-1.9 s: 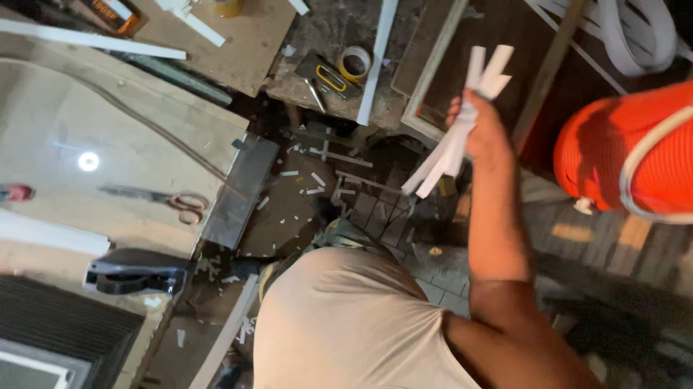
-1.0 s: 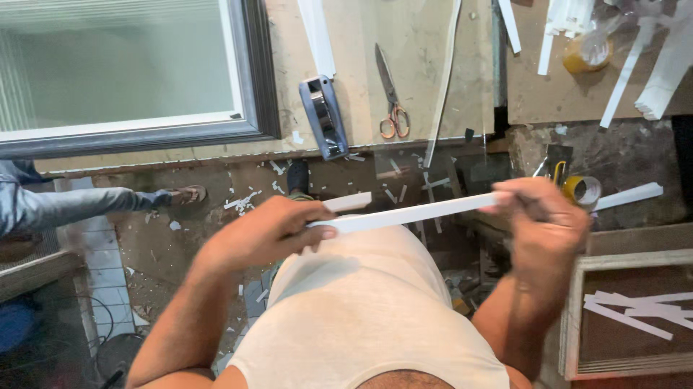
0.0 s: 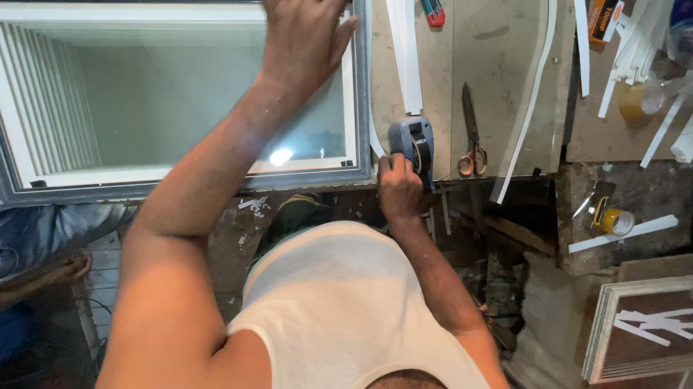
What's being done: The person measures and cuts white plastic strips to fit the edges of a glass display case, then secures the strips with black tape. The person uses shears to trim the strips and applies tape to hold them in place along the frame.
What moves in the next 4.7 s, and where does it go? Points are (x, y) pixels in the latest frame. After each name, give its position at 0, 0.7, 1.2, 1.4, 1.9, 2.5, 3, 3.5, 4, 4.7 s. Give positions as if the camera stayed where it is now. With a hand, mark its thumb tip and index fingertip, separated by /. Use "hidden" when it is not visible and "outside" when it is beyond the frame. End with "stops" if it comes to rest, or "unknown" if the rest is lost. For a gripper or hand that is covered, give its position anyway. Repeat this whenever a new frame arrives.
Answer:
long white plastic strip: hidden hidden hidden (381, 86) (376, 66) (135, 143) (197, 176) stops
long white plastic strip: hidden hidden hidden hidden hidden hidden hidden (378, 112) (382, 117) (125, 39)
right hand: (386, 162)/(385, 156) (369, 178)/(381, 160) (386, 171)/(394, 176) (389, 168)/(396, 170) (384, 166)/(390, 174) (359, 157)/(360, 160) (351, 162)/(368, 154) (392, 168)/(398, 169) (382, 181)/(385, 183) (299, 160)/(302, 152)

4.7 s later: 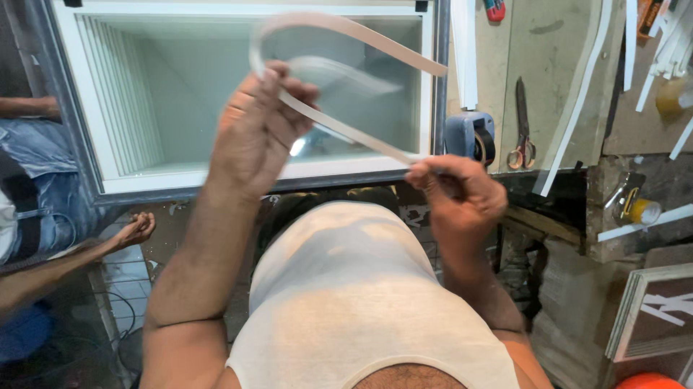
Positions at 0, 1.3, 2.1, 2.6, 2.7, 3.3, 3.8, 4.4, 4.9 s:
long white plastic strip: (260, 38) (258, 3) (249, 9) (262, 7) stops
short white plastic strip: hidden hidden hidden (477, 44) (476, 45) (504, 50) (433, 88) (432, 90) (426, 95)
left hand: (266, 72)/(286, 69) outside outside (84, 56)/(79, 48) (96, 89)/(92, 80) (268, 105)/(251, 95) (409, 114)/(411, 88) (415, 132)/(424, 102) (409, 131)/(420, 105)
right hand: (423, 161)/(428, 154) outside unknown

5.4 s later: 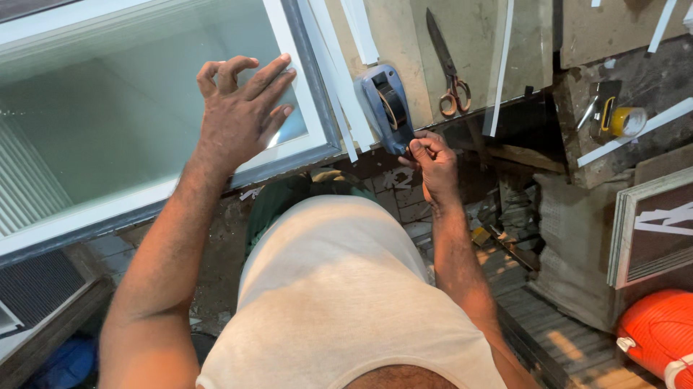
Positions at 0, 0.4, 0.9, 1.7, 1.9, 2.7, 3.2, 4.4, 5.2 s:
short white plastic strip: (290, 59) (291, 59) (294, 58) (291, 53) (290, 50) (294, 57) (300, 70) (291, 49) (291, 49)
piece of black tape: (408, 149) (416, 151) (360, 169) (315, 147) (310, 143) (317, 147) stops
piece of black tape: hidden hidden hidden hidden hidden hidden (409, 143) (314, 55) outside
left hand: (290, 110)/(287, 76) (289, 108)/(285, 81) (292, 151)/(288, 78) (292, 151)/(283, 74) (293, 152)/(285, 75) (299, 141)/(290, 76) (311, 124)/(289, 78) (295, 65)/(291, 62) (266, 1)/outside
right hand: (412, 138)/(408, 141) (403, 143)/(411, 141) (363, 165)/(359, 165) (304, 139)/(328, 134) (298, 143)/(324, 121) (404, 135)/(410, 129) (407, 145)/(408, 151) (295, 94)/(322, 25) outside

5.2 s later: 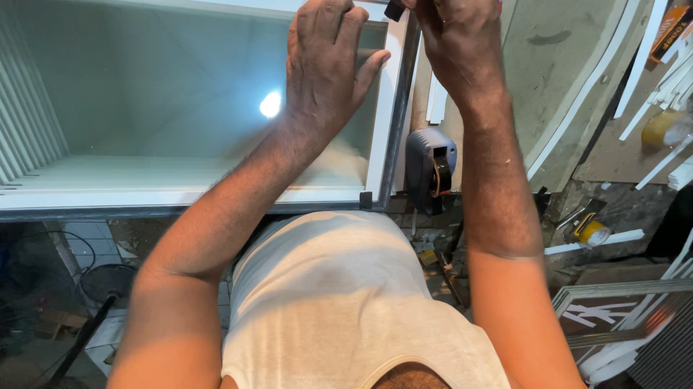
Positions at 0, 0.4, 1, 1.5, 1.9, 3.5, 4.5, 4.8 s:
long wavy white plastic strip: (596, 76) (596, 76) (596, 76) (589, 143) (559, 180) outside hidden hidden
piece of black tape: (394, 10) (388, 9) hidden hidden hidden (384, 0) stops
left hand: (385, 56)/(364, 14) (389, 57)/(366, 5) (383, 52)/(389, 6) (388, 58)/(391, 8) (384, 53)/outside outside (361, 273)/(362, 259) (347, 278)/(348, 263)
right hand: outside outside (501, 78)/(534, 66) (545, 188)/(542, 189) (526, 246)/(516, 244) (488, 72)/(501, 61) (440, 204)/(437, 202) (445, 202)/(440, 201)

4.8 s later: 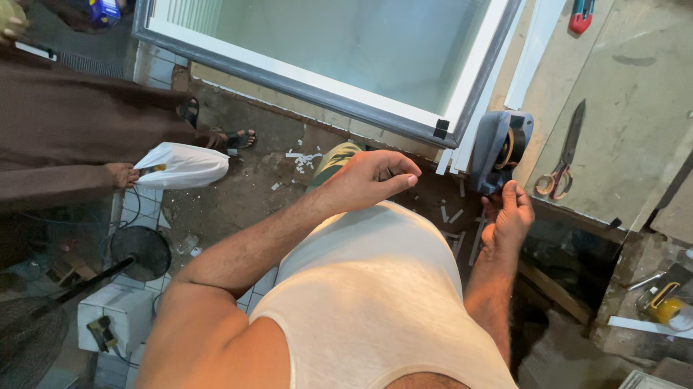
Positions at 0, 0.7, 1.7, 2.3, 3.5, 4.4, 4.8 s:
short white plastic strip: (536, 45) (536, 45) (536, 45) (531, 40) outside outside outside
piece of black tape: hidden (503, 188) (551, 50) (592, 32) outside outside (231, 14)
left hand: (411, 180)/(413, 175) (407, 183)/(409, 178) (356, 190)/(356, 178) (299, 145)/(299, 134) (146, 1)/outside outside (157, 3)/outside
right hand: (513, 178)/(508, 180) (501, 194)/(506, 197) (510, 62)/(550, 38) (551, 64)/(582, 46) outside outside (212, 22)/(229, 15)

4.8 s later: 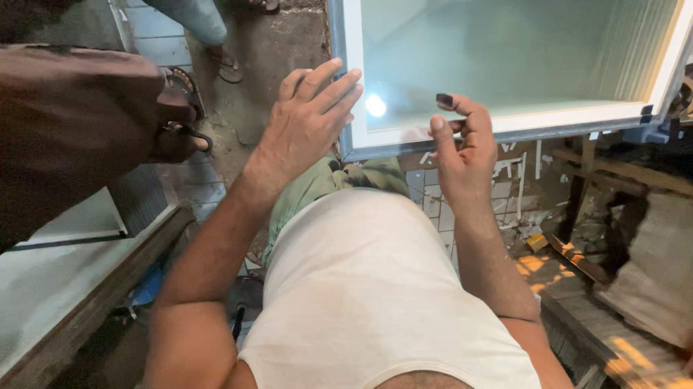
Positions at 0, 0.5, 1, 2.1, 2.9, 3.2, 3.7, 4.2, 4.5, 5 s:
short white plastic strip: (353, 54) (354, 51) (352, 41) (338, 53) stops
piece of black tape: (444, 100) (370, 148) (365, 145) (355, 142) (355, 142) (355, 142) (355, 142) (355, 142) (355, 142) hidden
piece of black tape: hidden hidden hidden hidden (664, 118) (667, 126) (662, 129) (670, 114) (563, 82) outside
left hand: (350, 117)/(360, 87) (353, 120)/(359, 87) (352, 116)/(357, 85) (352, 114)/(326, 85) (338, 172)/(320, 156) (336, 180)/(313, 162) (385, 132)/(358, 111) (584, 112)/(573, 85) (553, 82)/(549, 78) outside
right hand: (436, 120)/(444, 103) (377, 148)/(385, 121) (366, 136)/(383, 130) (593, 134)/(609, 134) (668, 117)/(661, 120) (673, 130)/(667, 132) (661, 130)/(665, 133) (646, 133)/(670, 116) (539, 94)/(559, 71) outside

